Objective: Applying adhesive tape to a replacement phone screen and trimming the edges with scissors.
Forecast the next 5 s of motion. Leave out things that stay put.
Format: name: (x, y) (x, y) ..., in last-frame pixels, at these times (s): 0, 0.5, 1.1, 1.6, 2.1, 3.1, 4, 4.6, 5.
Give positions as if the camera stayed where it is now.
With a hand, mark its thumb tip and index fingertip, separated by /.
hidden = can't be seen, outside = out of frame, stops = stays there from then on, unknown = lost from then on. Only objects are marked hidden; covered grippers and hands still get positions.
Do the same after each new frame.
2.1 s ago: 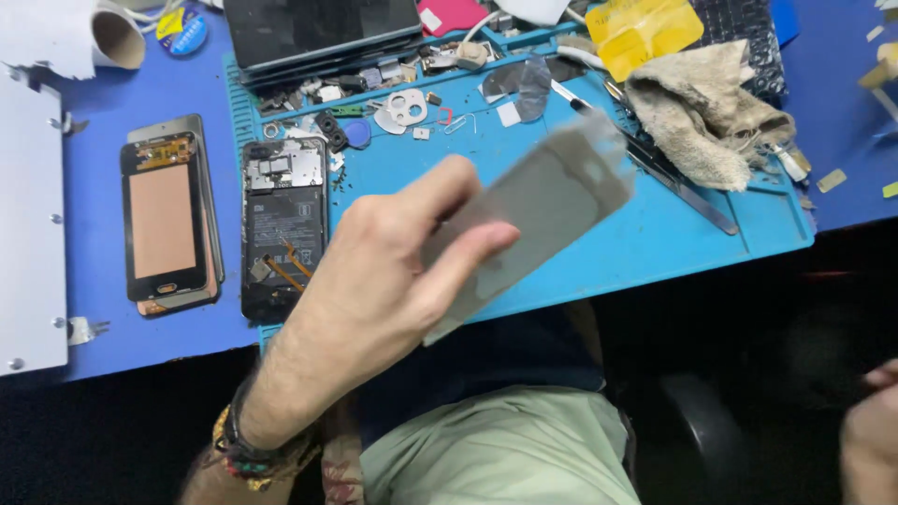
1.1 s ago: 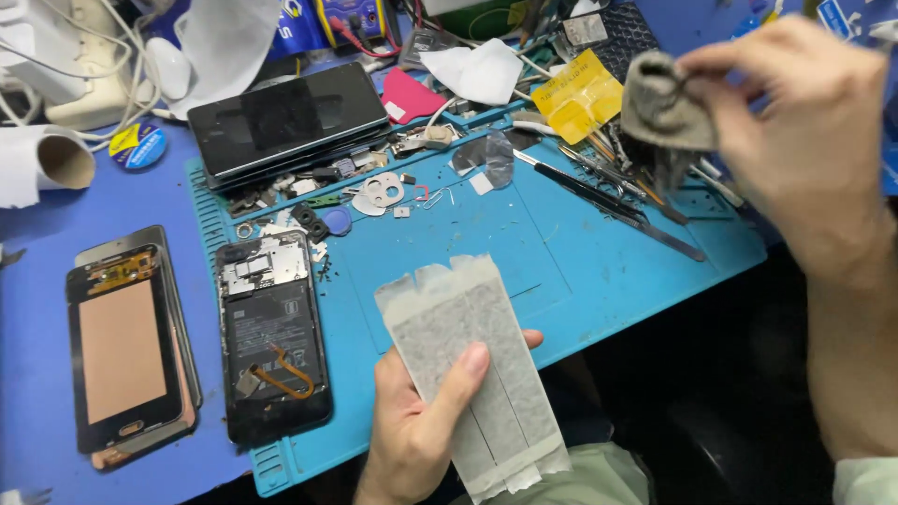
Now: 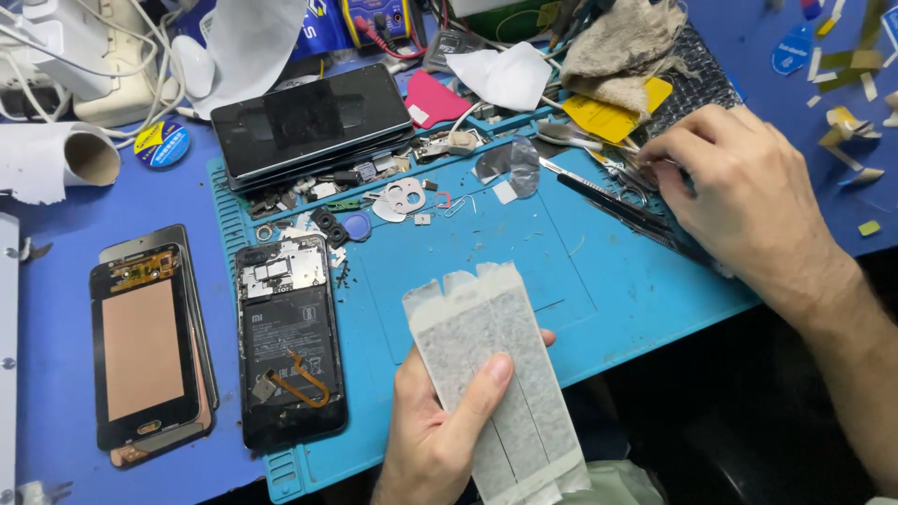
phone screen covered in masking tape: (497, 386) (482, 383) (493, 400) (488, 405) (490, 398) (468, 417) (492, 416) stops
small metal scissors: hidden hidden hidden hidden (631, 207) (592, 318) (577, 331) (578, 335) (584, 334)
left hand: (503, 357)/(520, 315) (486, 371)/(495, 296) (496, 386)/(506, 317) (501, 377)/(520, 343) (493, 367)/(498, 311) (476, 381)/(489, 300) (491, 393)/(517, 351) (494, 399)/(515, 359) (495, 398)/(518, 361)
right hand: (661, 163)/(651, 155) (629, 199)/(631, 173) (658, 203)/(637, 188) (653, 192)/(639, 179) (661, 207)/(650, 193) (587, 354)/(588, 307) (564, 379)/(564, 323) (566, 381)/(569, 319) (573, 383)/(580, 328)

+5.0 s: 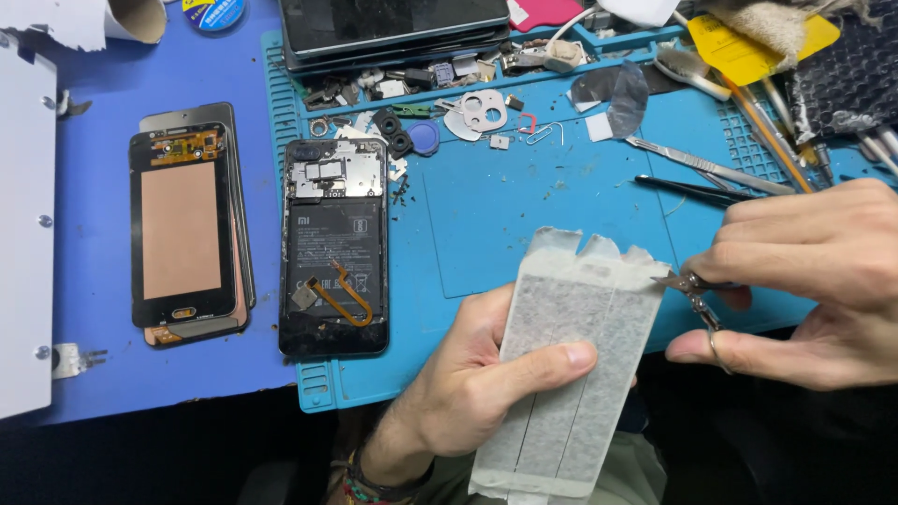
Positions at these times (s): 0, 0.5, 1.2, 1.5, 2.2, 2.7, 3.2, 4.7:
phone screen covered in masking tape: (565, 372) (565, 376) (575, 379) (577, 383) (575, 382) (570, 381) (583, 389) (581, 392)
small metal scissors: (696, 297) (712, 297) (714, 313) (709, 313) (724, 310) (741, 323) (717, 327) (688, 317)
left hand: (579, 350)/(603, 311) (579, 355)/(620, 282) (595, 364)/(606, 346) (600, 367)/(627, 329) (599, 367)/(645, 327) (591, 367)/(636, 329) (608, 378)/(633, 341) (612, 384)/(602, 377)
right hand: (668, 350)/(688, 289) (696, 348)/(714, 310) (706, 380)/(682, 337) (701, 374)/(699, 332) (714, 364)/(737, 329) (742, 402)/(777, 358) (712, 391)/(711, 354) (676, 380)/(720, 331)

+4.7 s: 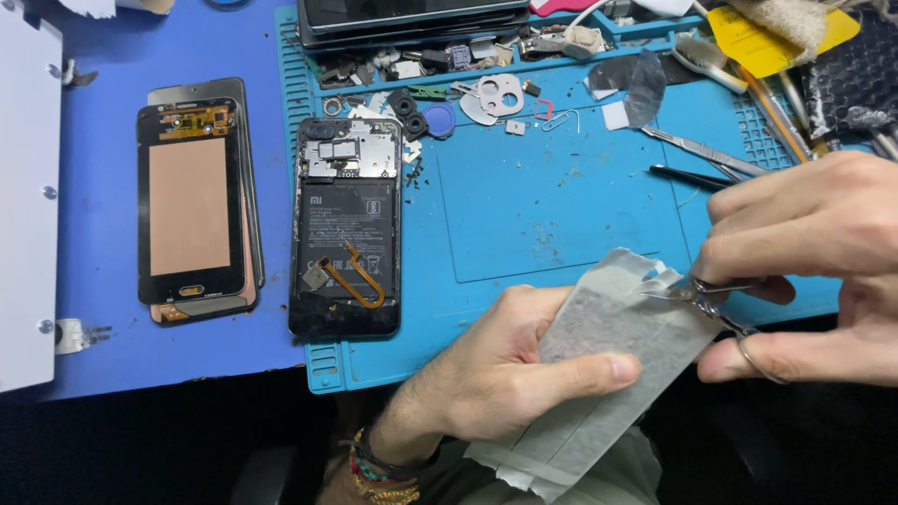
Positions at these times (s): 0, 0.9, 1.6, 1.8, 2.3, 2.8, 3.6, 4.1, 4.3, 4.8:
phone screen covered in masking tape: (596, 376) (601, 377) (600, 379) (600, 379) (602, 398) (599, 408) (588, 288) (637, 391) stops
small metal scissors: (706, 303) (696, 301) (687, 299) (696, 296) (711, 316) (736, 321) (805, 245) (654, 344) (630, 345) (750, 268)
masking tape offcut: hidden hidden hidden hidden hidden (680, 295) (756, 214) (640, 365) (613, 367) (536, 343)
left hand: (630, 368)/(617, 361) (638, 372)/(614, 372) (640, 375)/(622, 374) (641, 379)/(615, 377) (641, 399)/(603, 394) (635, 416)/(640, 405) (574, 260)/(532, 149) (665, 409)/(650, 286) (680, 405)/(688, 349) (549, 352)/(565, 350)
right hand: (692, 365)/(736, 317) (681, 360)/(728, 309) (678, 357)/(728, 308) (682, 352)/(725, 310) (700, 383)/(765, 324) (740, 385)/(776, 331) (783, 318)/(832, 245) (661, 388)/(707, 345) (645, 391)/(692, 356) (735, 298)/(736, 242)

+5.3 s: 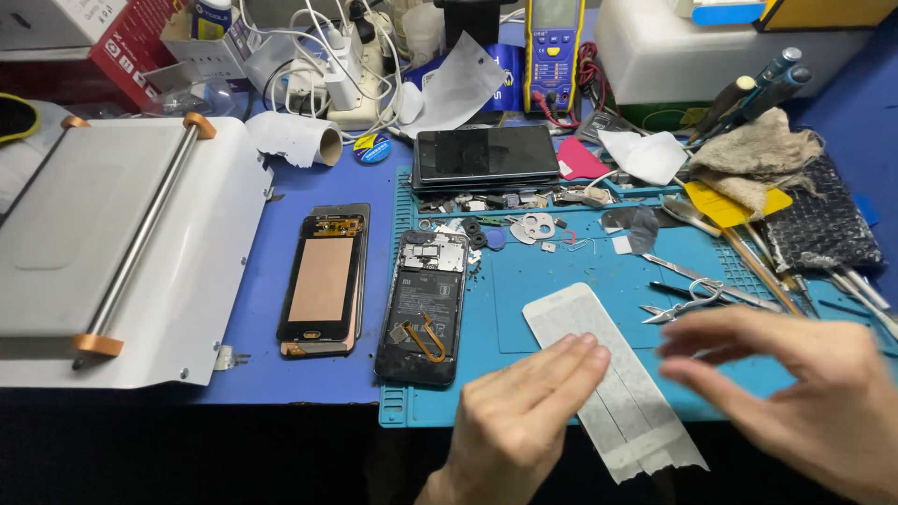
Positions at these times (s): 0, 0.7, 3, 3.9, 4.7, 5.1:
phone screen covered in masking tape: (613, 382) (613, 382) (612, 402) outside (608, 428) (589, 429)
small metal scissors: (690, 304) (690, 304) (690, 304) (690, 304) (690, 304) (679, 331)
masking tape offcut: (586, 372) (653, 412) hidden hidden hidden hidden
left hand: (559, 381)/(603, 355) (648, 431)/(651, 411) (626, 483)/(627, 484) outside (603, 364)/(630, 353) (584, 356)/(613, 343)
right hand: (668, 364)/(665, 330) (641, 435)/(653, 399) outside outside/(617, 478) (667, 477)/(665, 455) (700, 364)/(672, 326)

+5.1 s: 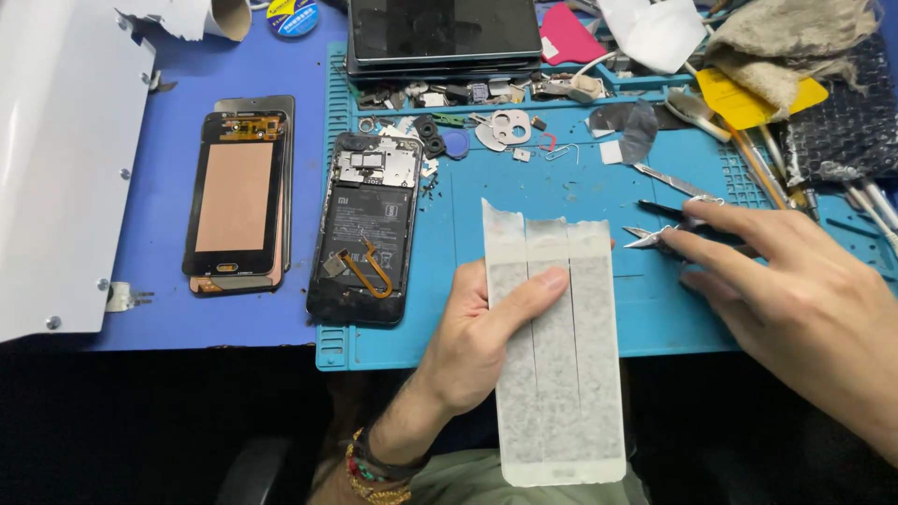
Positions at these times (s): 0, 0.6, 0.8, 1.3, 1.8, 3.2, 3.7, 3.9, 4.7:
phone screen covered in masking tape: (554, 351) (566, 359) (565, 359) (562, 364) (571, 355) (576, 359) (576, 364) (576, 365) (572, 371)
small metal scissors: (666, 238) (692, 242) (695, 242) (718, 294) (679, 324) (685, 327) (677, 328) (677, 329) (701, 332)
left hand: (558, 278)/(593, 259) (578, 296)/(599, 297) (578, 297)/(603, 294) (576, 297)/(598, 302) (584, 303)/(607, 294) (590, 308)/(617, 295) (592, 311)/(618, 294) (593, 311)/(620, 292) (594, 316)/(611, 320)
right hand: (687, 279)/(663, 235) (715, 277)/(690, 231) (727, 281)/(692, 230) (703, 297)/(696, 272) (648, 365)/(681, 330) (650, 352)/(682, 298) (645, 348)/(678, 299) (641, 347)/(673, 299) (666, 362)/(692, 321)

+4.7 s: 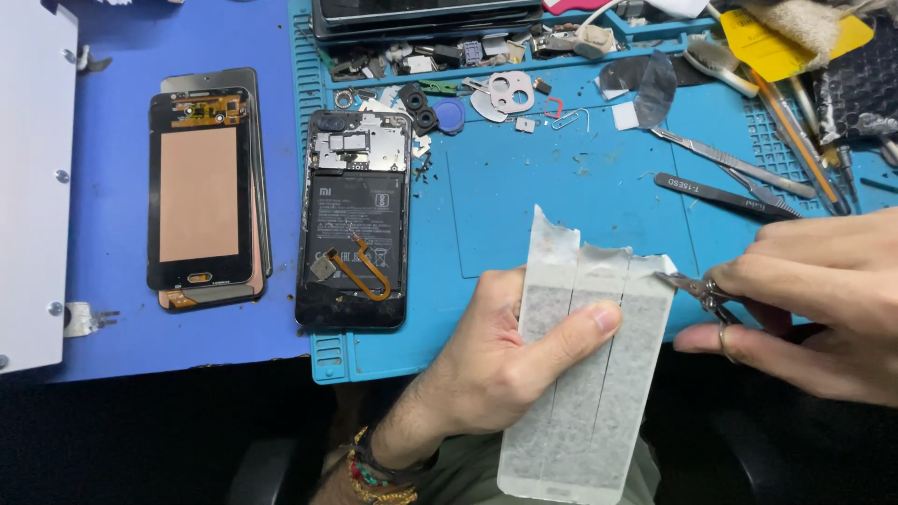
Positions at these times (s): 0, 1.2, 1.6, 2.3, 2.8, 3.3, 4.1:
small metal scissors: (709, 297) (731, 316) (731, 317) (732, 321) (727, 318) (728, 311) (726, 305)
left hand: (610, 312)/(627, 310) (631, 341)/(661, 312) (626, 340)/(657, 310) (626, 339)/(654, 307) (627, 339)/(656, 306) (627, 336)/(639, 325) (632, 343)/(633, 337)
right hand: (684, 349)/(715, 302) (719, 377)/(719, 313) (719, 377)/(718, 311) (722, 381)/(719, 314) (716, 379)/(717, 301) (733, 372)/(742, 307) (720, 365)/(735, 306)

